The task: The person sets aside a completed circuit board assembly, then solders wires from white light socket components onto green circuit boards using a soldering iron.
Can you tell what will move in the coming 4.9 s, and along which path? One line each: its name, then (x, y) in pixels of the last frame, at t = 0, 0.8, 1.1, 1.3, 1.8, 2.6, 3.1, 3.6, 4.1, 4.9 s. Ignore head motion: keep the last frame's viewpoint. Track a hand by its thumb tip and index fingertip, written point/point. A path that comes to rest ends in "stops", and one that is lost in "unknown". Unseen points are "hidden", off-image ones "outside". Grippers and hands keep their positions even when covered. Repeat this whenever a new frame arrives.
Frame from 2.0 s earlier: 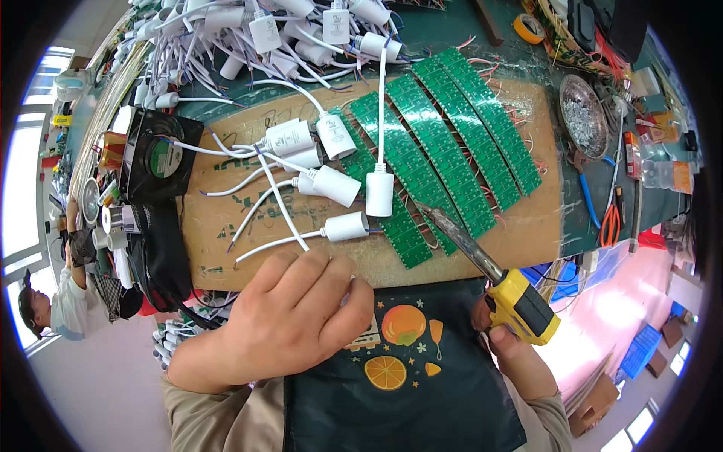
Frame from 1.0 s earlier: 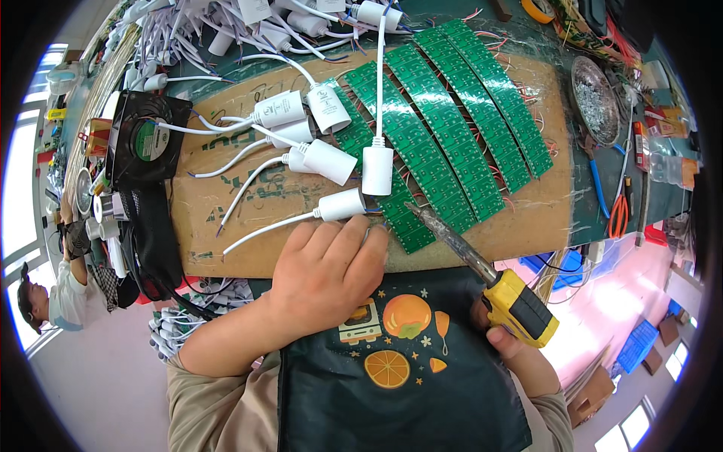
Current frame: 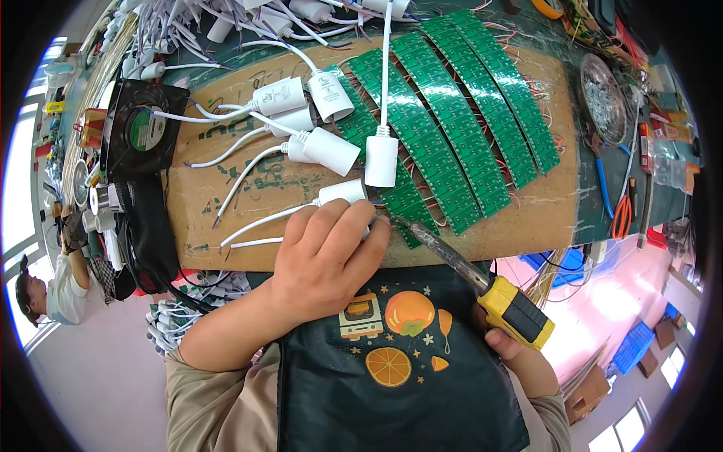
yellow soldering gun: (507, 305) (513, 307) (514, 306) (515, 307) (513, 307) (505, 304) (510, 305) (505, 303) (588, 265) (601, 209)
white light socket with cable: (361, 233) (363, 232) (365, 232) (365, 233) (366, 234) hidden hidden hidden hidden (353, 212)
left hand: (360, 248)/(382, 222) (362, 246)/(383, 221) (363, 246)/(384, 222) (363, 247)/(384, 222) (369, 253)/(384, 223) (369, 247)/(388, 224) (371, 248)/(389, 225) (369, 247)/(387, 224) (363, 243)/(385, 223) (342, 232)/(363, 201)
right hand: (473, 337)/(473, 308) (481, 337)/(484, 323) (484, 336)/(487, 320) (484, 337)/(488, 322) (483, 336)/(488, 325) (476, 335)/(474, 314) (482, 337)/(479, 318) (478, 335)/(475, 319) (553, 300)/(557, 238) (573, 245)/(565, 187)

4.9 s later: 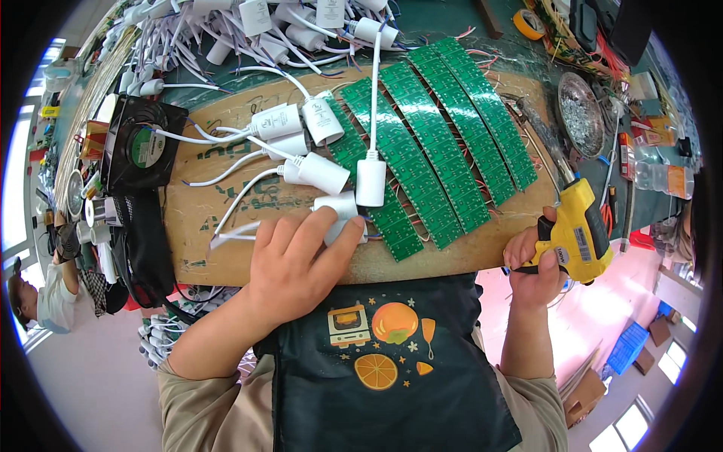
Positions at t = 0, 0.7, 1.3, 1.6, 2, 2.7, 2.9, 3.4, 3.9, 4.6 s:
yellow soldering gun: (577, 220) (569, 220) (567, 220) (571, 218) (552, 269) (497, 322) stops
white light socket with cable: (255, 16) (254, 13) (315, 141) (391, 302) (357, 258) stops
left hand: (333, 250)/(353, 221) (252, 68)/(280, 41) (298, 66)/(332, 36) (356, 298)/(407, 296) (356, 268)/(374, 256) (360, 258)/(379, 252) (358, 257)/(377, 250) (358, 258)/(377, 250) (359, 260)/(378, 251) (365, 258)/(379, 253)
right hand: (551, 255)/(543, 202) (546, 250)/(539, 202) (539, 252)/(532, 201) (543, 250)/(536, 197) (524, 309)/(515, 248) (467, 349)/(466, 332) (466, 348)/(468, 336) stops

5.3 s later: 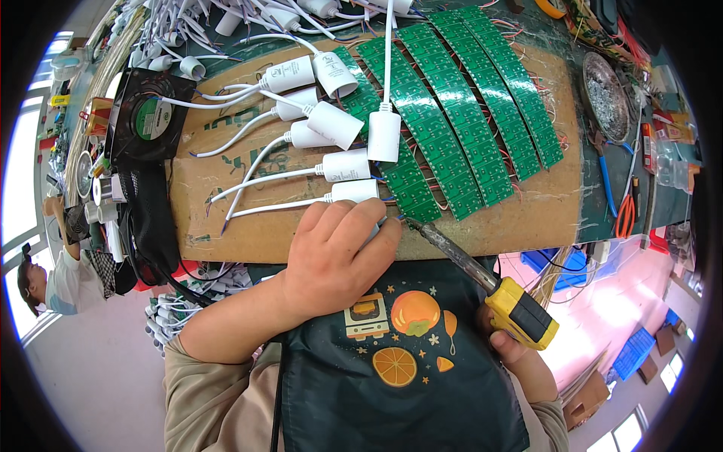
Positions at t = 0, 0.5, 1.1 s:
yellow soldering gun: (513, 307) (521, 312) (602, 256)
left hand: (375, 234)/(394, 226) (374, 234)/(393, 226) (375, 253)/(386, 216)
right hand: (484, 338)/(486, 322) (490, 345)/(488, 325) (572, 298)/(564, 225)

